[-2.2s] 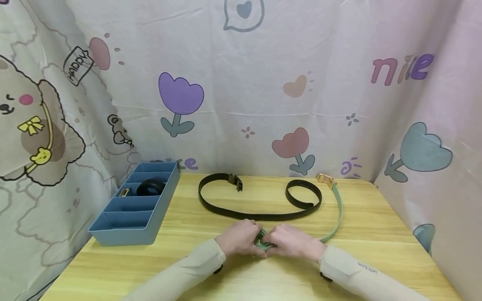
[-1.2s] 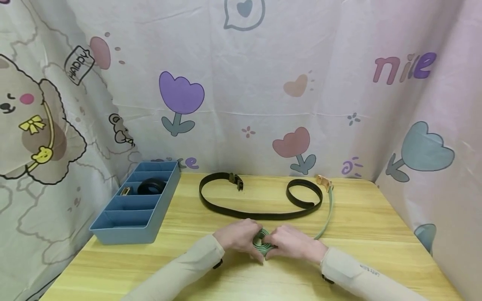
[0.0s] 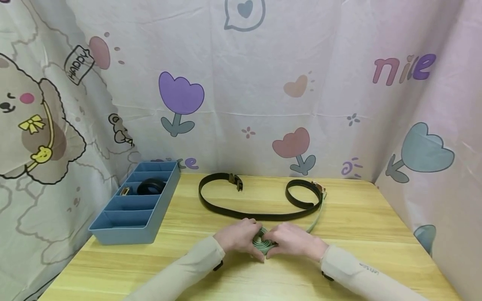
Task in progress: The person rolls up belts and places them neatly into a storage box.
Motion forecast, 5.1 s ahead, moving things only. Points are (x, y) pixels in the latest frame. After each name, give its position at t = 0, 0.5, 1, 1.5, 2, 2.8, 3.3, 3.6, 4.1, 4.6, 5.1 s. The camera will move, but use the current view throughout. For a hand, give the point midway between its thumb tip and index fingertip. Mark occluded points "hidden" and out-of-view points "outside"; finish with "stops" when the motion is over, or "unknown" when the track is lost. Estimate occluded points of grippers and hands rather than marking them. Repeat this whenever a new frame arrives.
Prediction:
right hand: (263, 255) (262, 253) (263, 256) (262, 254) (261, 251) (258, 251) (259, 251) (257, 253) (257, 250) stops

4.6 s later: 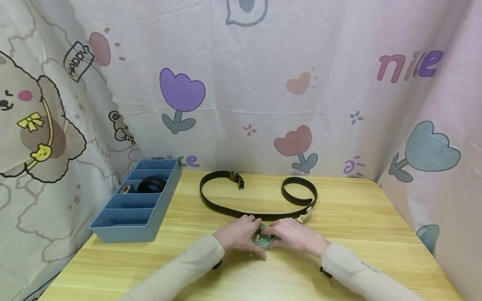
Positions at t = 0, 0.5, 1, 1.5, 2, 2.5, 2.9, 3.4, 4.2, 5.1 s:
mint green belt with gold buckle: (262, 239) (261, 241) (262, 241) (262, 239) (264, 240) (260, 240) (263, 236) (263, 238) (257, 228) (190, 183)
left hand: (259, 244) (258, 245) (257, 244) (256, 242) (257, 244) (255, 242) (256, 242) (259, 235) (260, 227) (193, 187)
right hand: (260, 246) (260, 245) (259, 245) (259, 244) (262, 240) (257, 242) (257, 241) (257, 246) (260, 240) (287, 215)

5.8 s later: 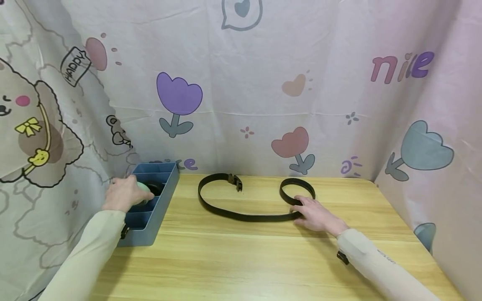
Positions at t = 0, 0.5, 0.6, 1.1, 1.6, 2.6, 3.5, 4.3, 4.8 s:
mint green belt with gold buckle: (143, 191) (145, 201) (144, 205) (147, 206) (137, 205) stops
dark olive belt with clip buckle: (250, 218) (250, 218) (250, 218) (250, 218) (251, 218) (262, 239) (253, 248) (250, 243) (251, 250)
left hand: (136, 191) (134, 199) (133, 200) (142, 199) (201, 212) (251, 240) (248, 241) (263, 226) (262, 216)
right hand: (289, 218) (289, 219) (288, 219) (290, 216) (291, 218) (291, 211) (288, 221) (261, 215) (262, 216)

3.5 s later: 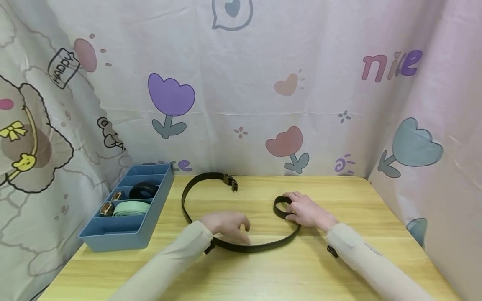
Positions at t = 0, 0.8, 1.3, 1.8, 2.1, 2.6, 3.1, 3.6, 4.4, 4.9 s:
dark olive belt with clip buckle: (249, 248) (246, 243) (247, 251) (245, 246) (245, 245) (244, 245) (245, 260) (217, 239) (215, 239) (207, 245)
left hand: (244, 242) (258, 226) (257, 216) (255, 206) (256, 208) (258, 205) (290, 242) (268, 247) (290, 247) (287, 239)
right hand: (284, 220) (256, 215) (257, 216) (259, 209) (259, 211) (257, 211) (278, 200) (288, 206) (290, 228) (291, 227)

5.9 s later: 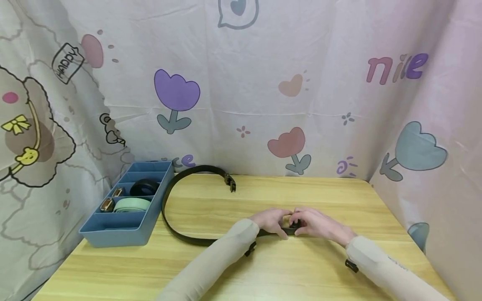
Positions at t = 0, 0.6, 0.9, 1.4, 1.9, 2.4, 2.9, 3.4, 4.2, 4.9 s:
dark olive belt with clip buckle: (200, 242) (199, 240) (198, 236) (197, 235) (195, 231) (195, 227) (193, 223) (194, 222) (201, 224) (272, 229)
left hand: (288, 228) (287, 234) (288, 233) (286, 232) (284, 236) (281, 237) (277, 236) (272, 237) stops
right hand: (289, 233) (287, 234) (289, 232) (287, 234) (285, 234) (283, 237) (283, 238) (276, 240) stops

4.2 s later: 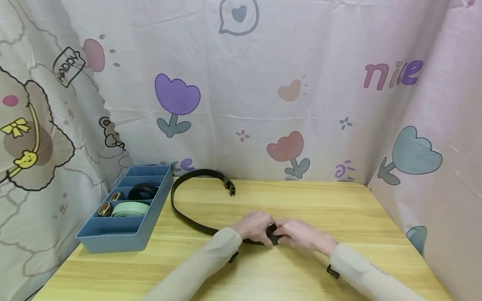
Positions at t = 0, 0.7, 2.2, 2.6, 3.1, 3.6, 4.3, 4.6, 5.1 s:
dark olive belt with clip buckle: (200, 227) (272, 233) (269, 228) (271, 230) stops

